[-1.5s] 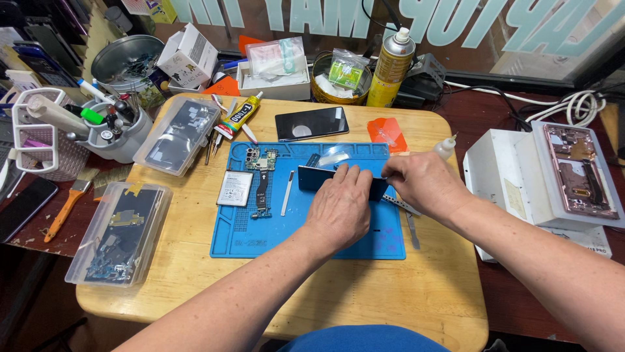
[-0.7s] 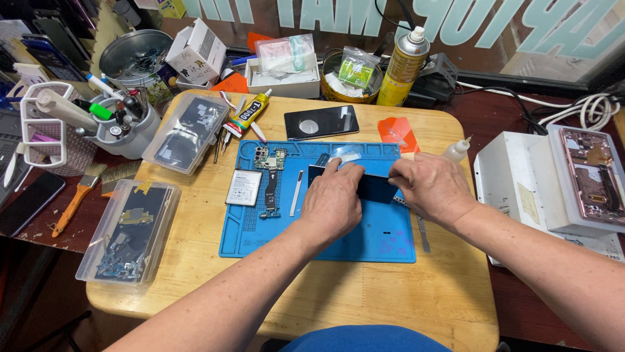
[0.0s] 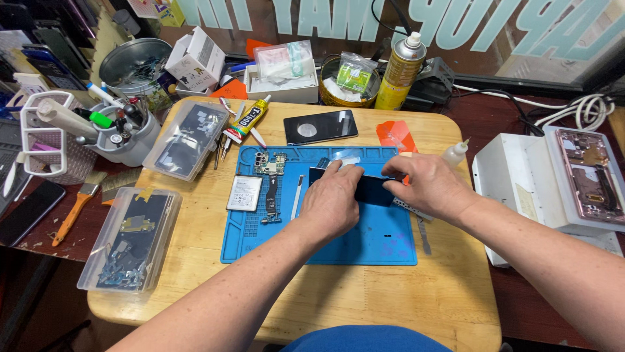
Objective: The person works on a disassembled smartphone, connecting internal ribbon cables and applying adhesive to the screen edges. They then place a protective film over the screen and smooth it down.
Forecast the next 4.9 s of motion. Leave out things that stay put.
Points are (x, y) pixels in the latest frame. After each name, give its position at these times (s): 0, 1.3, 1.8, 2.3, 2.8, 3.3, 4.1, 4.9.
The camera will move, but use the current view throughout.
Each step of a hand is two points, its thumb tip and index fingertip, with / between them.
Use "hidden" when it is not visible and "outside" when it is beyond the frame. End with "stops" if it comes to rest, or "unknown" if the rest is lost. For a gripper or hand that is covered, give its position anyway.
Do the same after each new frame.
left hand: (347, 199)/(358, 177) (346, 208)/(357, 183) (347, 207)/(354, 186) (349, 204)/(358, 181) (349, 206)/(359, 178) (347, 205)/(355, 177) (344, 205)/(350, 188) (345, 206)/(351, 188)
right hand: (387, 184)/(388, 172) (380, 141)/(378, 142) (390, 148)/(391, 149) (416, 185)/(419, 193) (418, 189)/(419, 194) (400, 136)/(399, 134) (358, 154)/(356, 149) (364, 149)/(366, 142)

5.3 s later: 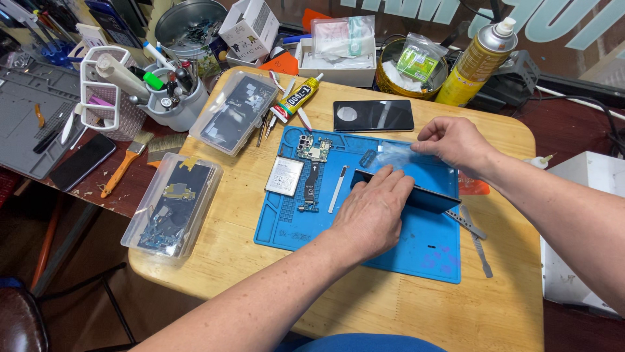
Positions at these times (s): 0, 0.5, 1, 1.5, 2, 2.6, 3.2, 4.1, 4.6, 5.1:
clear plastic film: (394, 154) (397, 154) (410, 155) stops
left hand: (391, 216)/(403, 196) (392, 214)/(405, 194) (408, 192)/(406, 190) (417, 192)/(407, 186) (417, 188)/(415, 187) (415, 197)/(419, 175) (405, 189)/(415, 187) stops
right hand: (414, 148)/(419, 144) (421, 152)/(425, 147) (472, 177)/(467, 173) (451, 189)/(444, 178) (433, 191)/(429, 182) (467, 179)/(466, 172) (461, 187)/(462, 182) (455, 191)/(455, 188) stops

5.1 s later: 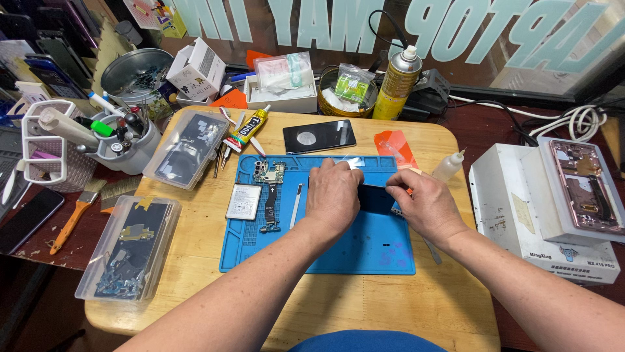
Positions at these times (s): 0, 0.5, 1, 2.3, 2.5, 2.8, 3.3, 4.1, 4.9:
black smartphone screen assembly: (356, 198) (355, 197) (353, 197) (358, 192) (357, 192) (358, 193) (357, 194) (356, 195) (351, 222)
small translucent squeeze bottle: (448, 167) (448, 167) (448, 167) (451, 161) (454, 167) (440, 193) (430, 190) (454, 167) (426, 165)
left hand: (348, 190)/(359, 185) (348, 188)/(359, 185) (349, 185)/(360, 184) (349, 187)/(360, 182) (350, 186)/(360, 179) (352, 183)/(361, 177) (351, 184)/(361, 178) (347, 186)/(357, 179) (343, 219)/(341, 213)
right hand: (389, 189)/(392, 187) (386, 187)/(390, 186) (382, 187)/(389, 186) (435, 172)/(448, 161) (441, 177)/(454, 158) (430, 201)/(434, 183) (419, 198)/(424, 186) (448, 178)/(454, 158) (442, 152)/(443, 146)

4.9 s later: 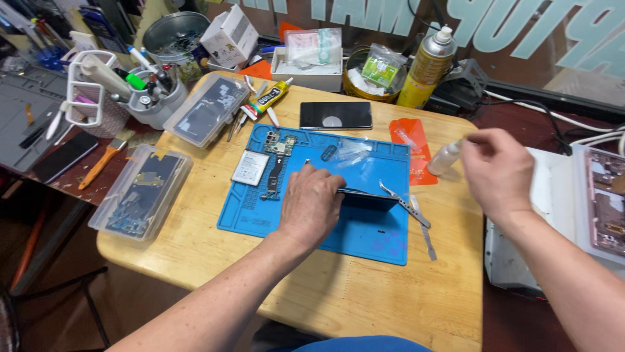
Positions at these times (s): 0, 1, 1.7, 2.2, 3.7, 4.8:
black smartphone screen assembly: (350, 199) (356, 181) (361, 185) (353, 182) (347, 179) (350, 182)
dark double-edge razor blade: (329, 153) (399, 97) (390, 140) hidden hidden (345, 164)
left hand: (342, 194)/(342, 189) (338, 164)/(338, 159) (345, 164)/(341, 168) (343, 161)/(338, 160) (340, 159)/(337, 162) (338, 163)/(332, 170)
right hand: (465, 145)/(468, 140) (423, 118)/(430, 113) (400, 149)/(407, 149) (375, 166)/(378, 163) (349, 168)/(352, 166) (354, 170)/(361, 165)

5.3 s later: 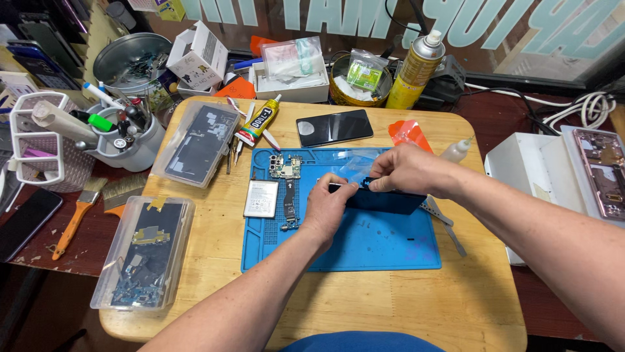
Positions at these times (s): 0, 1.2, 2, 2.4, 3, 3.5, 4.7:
small translucent squeeze bottle: (455, 153) (455, 153) (452, 157) (432, 167) (412, 183) (450, 171) (472, 164)
left hand: (355, 184)/(348, 190) (353, 181)/(348, 188) (354, 174)/(352, 175) (354, 173)/(349, 172) (353, 174)/(348, 175) (354, 173)/(349, 175) (342, 175)/(350, 174)
right hand: (369, 187)/(373, 184) (371, 186)/(378, 182) (440, 166)/(474, 141) (428, 180)/(433, 151) (413, 195)/(409, 174) (451, 177)/(455, 152) (468, 178)/(488, 162)

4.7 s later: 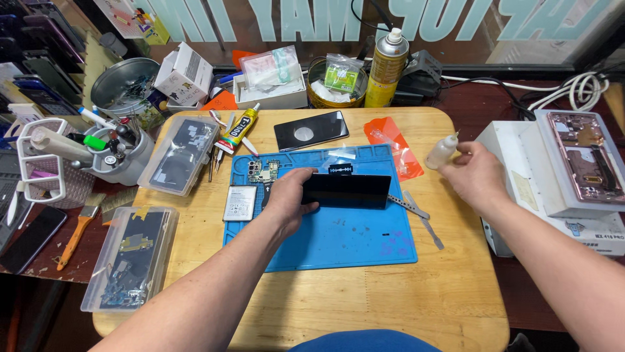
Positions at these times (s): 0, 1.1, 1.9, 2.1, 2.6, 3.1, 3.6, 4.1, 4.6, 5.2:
small translucent squeeze bottle: (441, 153) (429, 149) stops
dark double-edge razor blade: (340, 169) (338, 175) (348, 176) (349, 176) (348, 179) (335, 178) (336, 176) (323, 172) (318, 174) (318, 173)
left hand: (308, 170)/(318, 170) (317, 170)/(318, 184) (317, 170)/(321, 180) (317, 172)/(321, 182) (318, 174)/(318, 182) (317, 175)/(319, 183) (302, 172)/(318, 185) (291, 167)/(317, 172) (295, 171)/(317, 172) (294, 173)/(317, 175)
right hand: (439, 167)/(459, 150) (338, 178)/(343, 173) (347, 180)/(354, 174) (350, 181)/(356, 177) (350, 184)/(357, 180) (336, 182)/(342, 177) (337, 178)/(344, 175) (323, 173)/(330, 171) (317, 176)/(325, 174) (317, 175)/(324, 173)

